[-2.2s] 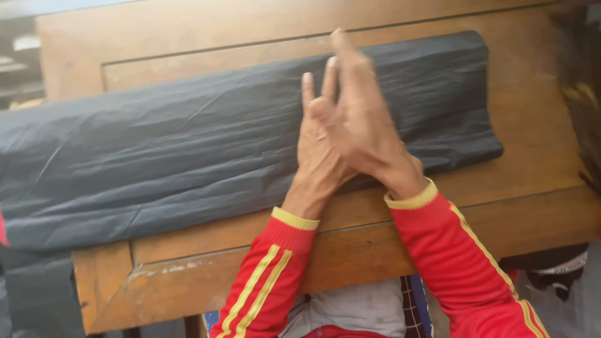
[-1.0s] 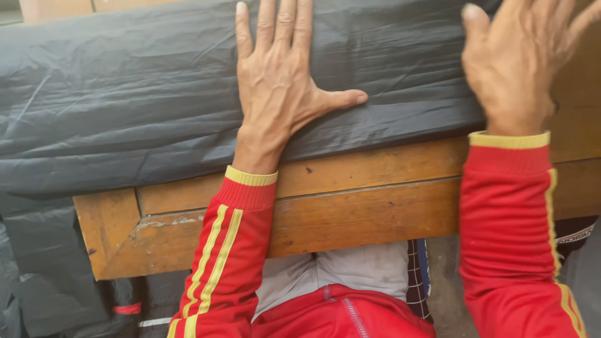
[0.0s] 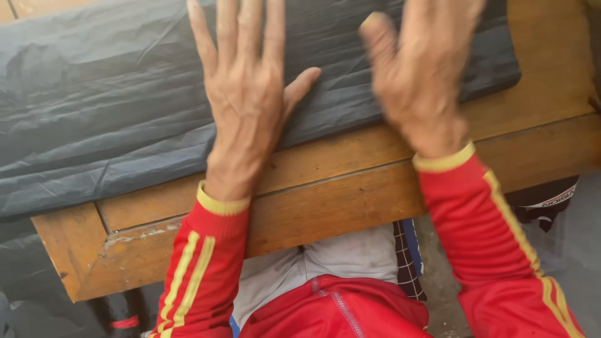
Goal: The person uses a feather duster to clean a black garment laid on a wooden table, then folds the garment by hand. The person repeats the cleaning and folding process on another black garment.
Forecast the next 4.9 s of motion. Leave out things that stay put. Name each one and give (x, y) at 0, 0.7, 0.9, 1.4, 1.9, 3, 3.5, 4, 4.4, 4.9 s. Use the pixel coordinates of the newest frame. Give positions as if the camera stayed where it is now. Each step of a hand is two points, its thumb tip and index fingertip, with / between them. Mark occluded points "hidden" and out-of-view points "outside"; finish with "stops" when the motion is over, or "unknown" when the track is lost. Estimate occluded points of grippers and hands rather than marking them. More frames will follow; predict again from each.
black garment with red stripe: (188, 99) (303, 89) (303, 89) (303, 89) (191, 92) (163, 100) (173, 95) (168, 101) (168, 101) (216, 85)
feather duster with red handle: (600, 52) (600, 52) (598, 77) (512, 80) (282, 105) (483, 53) (310, 81) (340, 87) (335, 97) (390, 81)
left hand: (323, 78)/outside (442, 147)/(461, 99) (549, 224)/outside (320, 90)/(323, 53) (194, 72)/(162, 30) (196, 64)/(149, 15) (190, 62)/(151, 16) (261, 123)/(228, 65) (281, 160)/(288, 119) (295, 128)/(300, 130)

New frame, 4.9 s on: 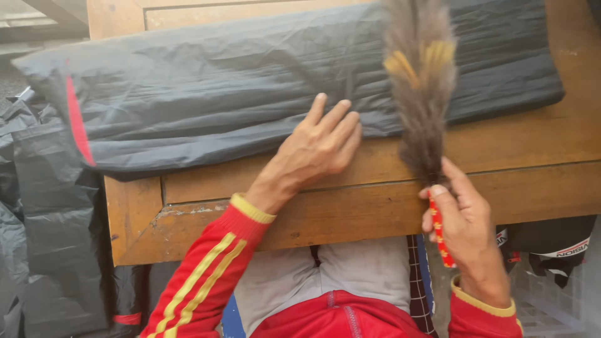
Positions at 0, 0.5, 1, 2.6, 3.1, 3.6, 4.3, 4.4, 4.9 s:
black garment with red stripe: (291, 86) (326, 78) (313, 79) (319, 79) (319, 79) (302, 78) (362, 69) (358, 68) (349, 69)
feather duster with red handle: (423, 113) (438, 98) (372, 104) (481, 62) stops
left hand: (352, 125)/(353, 130) (308, 85)/(288, 54) (286, 71)/(252, 26) (419, 30)/outside (274, 30)/outside (265, 19)/outside (312, 41)/outside (315, 42)/outside (265, 30)/outside
right hand: (436, 191)/(439, 160) (445, 172)/(447, 143) (374, 184)/(371, 151) (365, 33)/outside (354, 32)/outside (262, 19)/outside (295, 38)/(297, 4) (288, 44)/(293, 6) (282, 37)/(291, 0)

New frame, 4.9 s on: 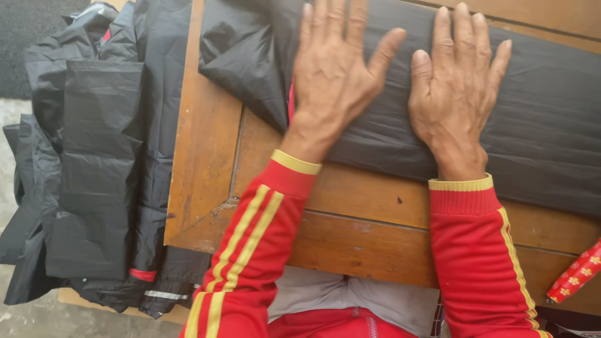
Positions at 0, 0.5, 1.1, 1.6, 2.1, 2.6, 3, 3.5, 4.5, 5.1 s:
black garment with red stripe: (474, 108) (467, 104) (478, 110) (505, 125) (458, 114) (434, 108) (432, 105) (441, 115) (444, 109) (434, 133)
feather duster with red handle: (582, 268) (582, 268) (582, 268) (582, 268) (582, 268) outside (573, 169) outside outside outside
left hand: (399, 38)/outside (332, 26)/outside (322, 25)/(317, 2) (416, 83)/(408, 31) (339, 98)/(344, 49) (475, 93)/(477, 38) (459, 90)/(465, 43) (490, 146)/(506, 85) (402, 166)/(406, 193) (350, 152)/(365, 154)
right hand: (418, 54)/(443, 11) (413, 51)/(440, 9) (397, 55)/(449, 20) (419, 99)/(462, 53) (584, 169)/outside (576, 243)/outside (543, 244)/(552, 210) outside outside outside/(589, 190)

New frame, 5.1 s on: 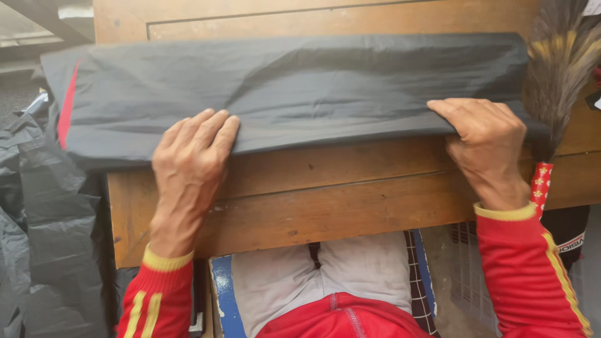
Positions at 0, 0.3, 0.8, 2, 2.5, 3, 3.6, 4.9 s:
black garment with red stripe: (286, 94) (290, 169) (245, 146) (254, 128) (258, 143) (252, 152) (246, 80) (277, 103)
left hand: (221, 124)/(234, 123) (152, 197)/(178, 160) (228, 113)/(211, 77) (281, 111)/(264, 61) (238, 120)/(236, 81) (211, 136)/(212, 95) (149, 139)/(161, 142) (193, 153)/(217, 131)
right hand: (469, 128)/(431, 103) (528, 144)/(490, 119) (409, 90)/(406, 52) (358, 142)/(359, 99) (391, 106)/(385, 53) (397, 113)/(414, 95) (452, 115)/(432, 109) (404, 126)/(395, 122)

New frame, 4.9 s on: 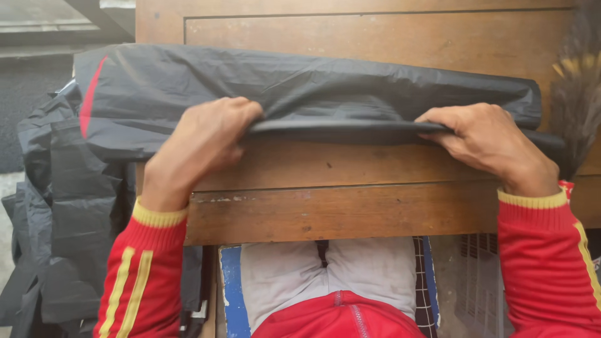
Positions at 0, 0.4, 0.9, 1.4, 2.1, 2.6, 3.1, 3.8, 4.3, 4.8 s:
black garment with red stripe: (305, 101) (306, 106) (296, 109) (294, 119) (306, 135) (323, 135) (321, 135) (334, 129) (316, 130) (312, 128)
feather duster with red handle: (575, 99) (575, 99) (575, 99) (575, 99) (575, 99) outside (473, 139) (571, 139) (401, 151) (539, 137)
left hand: (221, 144)/(245, 124) (145, 163)/(159, 118) (204, 133)/(218, 136) (224, 170)/(231, 145) (343, 204)/(349, 162) (430, 193)/(456, 159) (439, 189)/(411, 142) (441, 191)/(426, 123) (364, 183)/(338, 125) (370, 194)/(351, 132)
right hand: (427, 134)/(418, 129) (438, 142)/(416, 131) (427, 138)/(427, 131) (444, 175)/(428, 143) (475, 168)/(505, 133) (563, 209)/(592, 170) (481, 223)/(475, 194) (548, 207)/(545, 179) (426, 230)/(414, 202) (517, 215)/(525, 190)

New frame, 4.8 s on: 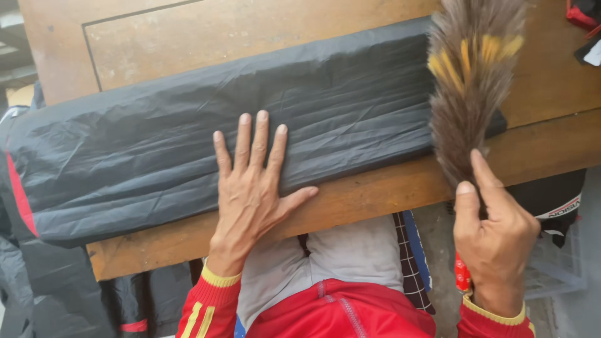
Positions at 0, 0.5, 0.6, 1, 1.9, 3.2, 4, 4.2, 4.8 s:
black garment with red stripe: (239, 131) (235, 129) (237, 129) (235, 129) (228, 134) (260, 128) (249, 141) (252, 137) (280, 138)
feather duster with red handle: (468, 103) (290, 159) (262, 190) (214, 144) (24, 247) (523, 72) stops
left hand: (318, 188)/(283, 127) (312, 184)/(264, 124) (306, 175)/(267, 127) (315, 189)/(257, 141) (291, 192)/(258, 135) (310, 174)/(323, 163) (294, 184)/(304, 149) (329, 195)/(305, 144) (344, 156)/(308, 89)
right hand: (470, 184)/(475, 156) (365, 228)/(348, 203) (352, 241)/(333, 217) (321, 193)/(308, 162) (245, 236)/(219, 215) (407, 189)/(387, 167) (446, 128)/(418, 115) (446, 139)/(417, 121) (503, 147)/(476, 112)

